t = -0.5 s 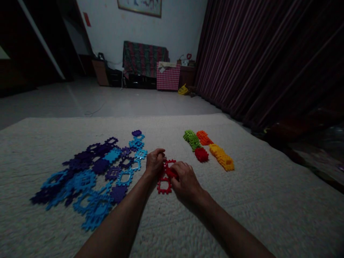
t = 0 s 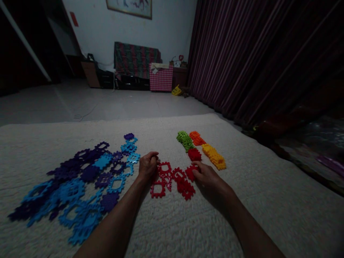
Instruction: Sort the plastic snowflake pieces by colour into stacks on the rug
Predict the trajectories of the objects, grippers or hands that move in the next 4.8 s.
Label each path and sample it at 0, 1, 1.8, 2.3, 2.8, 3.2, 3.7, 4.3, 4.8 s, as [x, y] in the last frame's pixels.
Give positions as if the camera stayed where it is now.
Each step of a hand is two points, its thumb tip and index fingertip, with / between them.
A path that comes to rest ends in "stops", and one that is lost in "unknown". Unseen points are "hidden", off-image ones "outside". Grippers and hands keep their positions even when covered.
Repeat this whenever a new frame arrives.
solid red square piece: [191, 173] hidden [195, 152] stops
red square frame piece: [164, 168] [164, 168] [164, 168] [164, 168] [165, 168] [171, 167] [199, 175] [198, 169] [201, 159]

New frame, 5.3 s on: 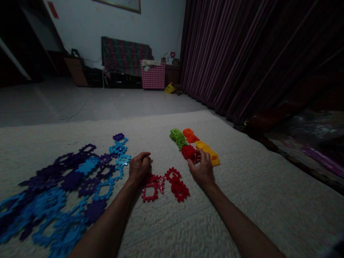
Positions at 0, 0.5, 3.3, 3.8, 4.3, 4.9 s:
red square frame piece: [173, 176] [173, 176] [195, 156] [195, 157] [192, 156] [192, 156]
right hand: [189, 159]/[196, 149] [189, 159]/[196, 149] [191, 160]/[198, 149] [190, 161]/[197, 150] [190, 161]/[193, 151] [182, 182]/[180, 181]

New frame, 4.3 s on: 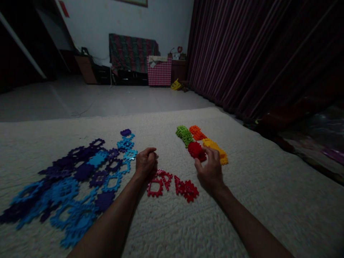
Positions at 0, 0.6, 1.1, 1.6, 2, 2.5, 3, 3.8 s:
red square lattice piece: [190, 191] [190, 191] [189, 192] [194, 178] [188, 172] [193, 180] [195, 179] [202, 156]
red triangle piece: [180, 186] [180, 186] [180, 186] [189, 180] [170, 177] stops
right hand: [197, 158]/[200, 149] [188, 179]/[186, 178] [191, 195]/[190, 189] [194, 181]/[195, 180] [190, 178]/[184, 180] [194, 190]/[196, 180] [200, 183]/[197, 179] [197, 157]/[205, 151]

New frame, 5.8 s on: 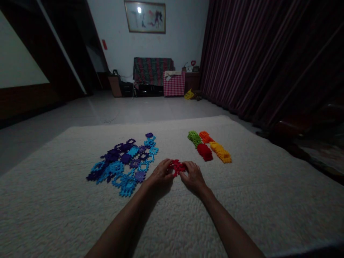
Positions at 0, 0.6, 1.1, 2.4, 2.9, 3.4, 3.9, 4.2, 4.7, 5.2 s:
red square frame piece: [176, 161] [176, 161] [176, 161] [176, 161] [176, 163] [183, 164] [200, 166] [201, 167] [211, 155] [210, 156]
red triangle piece: [181, 168] [185, 166] [185, 165] [185, 166] [187, 167] [189, 167] stops
red triangle piece: hidden [181, 161] [180, 159] [177, 158] [175, 154] [177, 159] [182, 165] stops
right hand: [181, 171]/[181, 165] [186, 168]/[185, 160] [185, 167]/[185, 161] [192, 169]/[188, 162] [176, 172]/[173, 162] [185, 169]/[182, 160] [202, 172]/[200, 161] [199, 172]/[200, 161] [207, 159]/[214, 150] [206, 159]/[213, 151]

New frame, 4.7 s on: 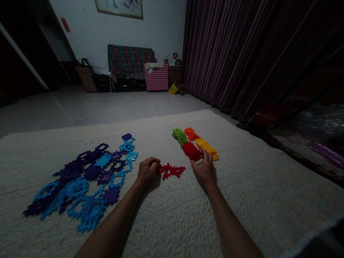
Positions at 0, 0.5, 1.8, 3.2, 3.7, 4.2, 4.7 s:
red triangle piece: [178, 171] [178, 171] [174, 173] [175, 176] [177, 175] [180, 178] [197, 158]
red triangle piece: [167, 171] [167, 170] [168, 169] [164, 163] stops
left hand: [155, 164]/[160, 163] [155, 164]/[160, 163] [164, 175]/[168, 160] [162, 167]/[163, 157] stops
right hand: [193, 160]/[200, 149] [192, 160]/[199, 150] [174, 175]/[169, 167] [177, 182]/[175, 169] [177, 179]/[172, 167] [184, 185]/[175, 172] [191, 159]/[196, 150]

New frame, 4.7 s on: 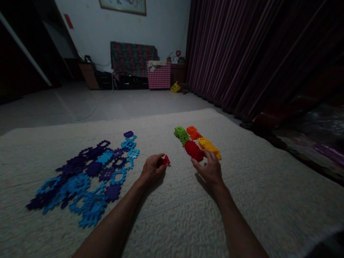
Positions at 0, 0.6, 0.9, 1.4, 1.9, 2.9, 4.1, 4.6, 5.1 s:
red triangle piece: [166, 161] [166, 161] [167, 161] [167, 162] [174, 170] [177, 166] [200, 161] stops
red triangle piece: hidden hidden hidden hidden hidden [172, 168] [167, 168] [164, 169] [166, 173]
left hand: [163, 166]/[165, 155] [163, 166]/[165, 155] [163, 166]/[165, 155] [164, 166]/[166, 155] [171, 171]/[175, 158] [171, 169]/[171, 172] [165, 163]/[167, 162] [159, 163]/[164, 160] [160, 172]/[166, 171]
right hand: [193, 158]/[199, 149] [193, 158]/[201, 150] [193, 159]/[201, 150] [193, 158]/[200, 148] [176, 174]/[170, 166] [174, 171]/[174, 161] [196, 162]/[202, 152] [193, 161]/[196, 149] [174, 174]/[169, 167]

